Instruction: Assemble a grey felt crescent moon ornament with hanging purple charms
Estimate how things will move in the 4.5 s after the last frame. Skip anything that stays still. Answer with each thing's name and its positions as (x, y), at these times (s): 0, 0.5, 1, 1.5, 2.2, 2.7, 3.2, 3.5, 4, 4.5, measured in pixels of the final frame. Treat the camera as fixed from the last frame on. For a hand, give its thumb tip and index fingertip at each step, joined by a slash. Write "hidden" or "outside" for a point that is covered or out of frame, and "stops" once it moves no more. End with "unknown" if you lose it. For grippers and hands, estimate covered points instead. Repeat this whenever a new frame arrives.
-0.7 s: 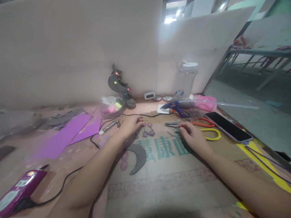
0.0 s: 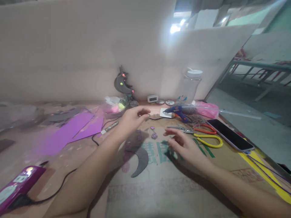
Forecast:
purple charm strand on grey yarn: (147, 128) (146, 128) (150, 127) (157, 128) (154, 130) (159, 131) (157, 131) (156, 132) (154, 129) (154, 130)
left hand: (148, 115)/(149, 114) (146, 110)/(147, 108) (147, 112)/(149, 111) (151, 114)/(149, 116) (152, 114)/(150, 115) (157, 117)/(157, 118) (151, 114)/(153, 113) (151, 114)/(153, 113) (152, 120)/(155, 120) (152, 125)/(156, 123)
right hand: (168, 139)/(164, 132) (156, 125)/(146, 123) (156, 128)/(152, 126) (155, 132)/(150, 123) (156, 132)/(149, 125) (149, 135)/(145, 130) (161, 124)/(144, 134) (162, 124)/(143, 135) (158, 123)/(153, 127) (162, 120)/(161, 126)

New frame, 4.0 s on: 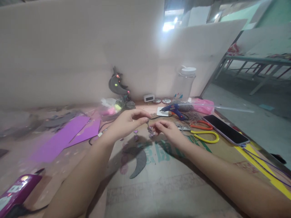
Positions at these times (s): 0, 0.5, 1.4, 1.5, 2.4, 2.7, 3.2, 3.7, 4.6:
purple charm strand on grey yarn: (151, 129) (150, 129) (157, 129) (157, 133) (150, 142) (144, 136) stops
left hand: (148, 119)/(151, 119) (148, 125)/(152, 123) (155, 125)/(159, 118) (153, 124)/(157, 117) (146, 129)/(147, 129) (143, 126)/(144, 127) (136, 126)/(138, 125) (138, 143)/(138, 132) (138, 131)/(134, 132)
right hand: (154, 123)/(150, 127) (158, 120)/(157, 125) (163, 119)/(161, 121) (166, 114)/(165, 117) (166, 117)/(168, 124) (165, 119)/(165, 124) (165, 119)/(164, 121) (165, 119)/(164, 121) (158, 127)/(156, 126)

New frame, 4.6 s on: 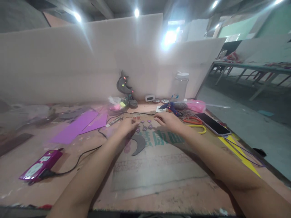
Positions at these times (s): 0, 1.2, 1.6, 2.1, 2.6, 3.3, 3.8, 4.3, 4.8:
small purple heart charm: (138, 124) (158, 134) (163, 141) (165, 144) (164, 143) (158, 134) (158, 136) (154, 129) (153, 128)
short grey yarn piece: hidden hidden (168, 142) (168, 144) (167, 145) (164, 141) (162, 139) (159, 142) (155, 145)
left hand: (139, 123)/(135, 125) (161, 138)/(158, 135) (163, 143)/(164, 145) (168, 147)/(167, 148) (166, 145)/(164, 149) (162, 139)/(159, 140) (160, 138)/(159, 138) (154, 130)/(154, 132) (152, 130)/(152, 130)
right hand: (156, 118)/(154, 118) (177, 134)/(173, 132) (172, 142)/(167, 142) (170, 145)/(166, 144) (171, 143)/(167, 139) (175, 126)/(171, 124) (162, 136)/(162, 140) (165, 137)/(163, 134) (172, 111)/(173, 107)

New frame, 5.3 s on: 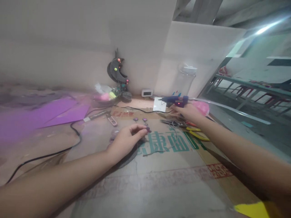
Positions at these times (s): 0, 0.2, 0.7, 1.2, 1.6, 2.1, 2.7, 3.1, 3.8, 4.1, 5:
blue hot glue gun: (176, 100) (184, 111) (179, 128) (176, 131) (175, 133) (175, 133) (175, 133) (175, 134) (176, 135) (185, 109) (176, 105)
left hand: (147, 129)/(148, 130) (147, 130)/(147, 131) (145, 132)/(144, 131) (144, 131)/(144, 134) stops
right hand: (171, 107)/(171, 108) (176, 117)/(174, 118) (172, 134)/(167, 135) (171, 136)/(171, 140) (169, 138)/(171, 140) (169, 138)/(171, 140) (169, 138)/(170, 138) (169, 138)/(169, 138) (170, 141)/(173, 144) (180, 115)/(175, 120) (181, 113)/(181, 113)

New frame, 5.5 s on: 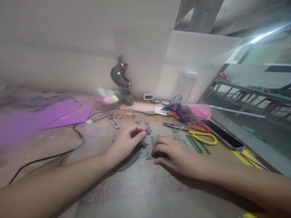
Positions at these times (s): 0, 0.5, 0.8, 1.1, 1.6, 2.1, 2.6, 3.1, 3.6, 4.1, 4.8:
small purple heart charm: (148, 132) (148, 133) (148, 135) (151, 139) (152, 142) (152, 143) (154, 145) stops
short grey yarn piece: (152, 158) (158, 149) (156, 154) (157, 145) (156, 146) (155, 146) (156, 147) (156, 146) (156, 146) (158, 147) (156, 149)
left hand: (147, 132)/(146, 135) (148, 135)/(147, 137) (147, 135)/(146, 137) (150, 138)/(148, 141) (150, 141)/(150, 144) (150, 143)/(151, 144) (151, 145)/(152, 146) (151, 144)/(152, 146) (152, 145)/(152, 146) (151, 145)/(152, 146) (151, 147)/(151, 150)
right hand: (156, 160)/(153, 157) (163, 144)/(159, 143) (161, 145)/(157, 149) (161, 141)/(158, 144) (160, 146)/(158, 147) (160, 145)/(157, 146) (157, 148)/(156, 147) (160, 148)/(157, 151) (160, 148)/(156, 150) (156, 150)/(156, 148) (156, 151)/(156, 150)

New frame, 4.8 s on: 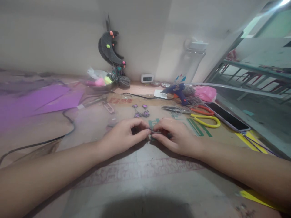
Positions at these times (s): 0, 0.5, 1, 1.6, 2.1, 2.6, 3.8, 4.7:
right hand: (154, 135)/(154, 135) (155, 132)/(154, 135) (158, 126)/(157, 128) (159, 125)/(157, 127) (157, 130)/(154, 132) (161, 129)/(154, 131) (160, 130)/(156, 132) (157, 132)/(154, 127)

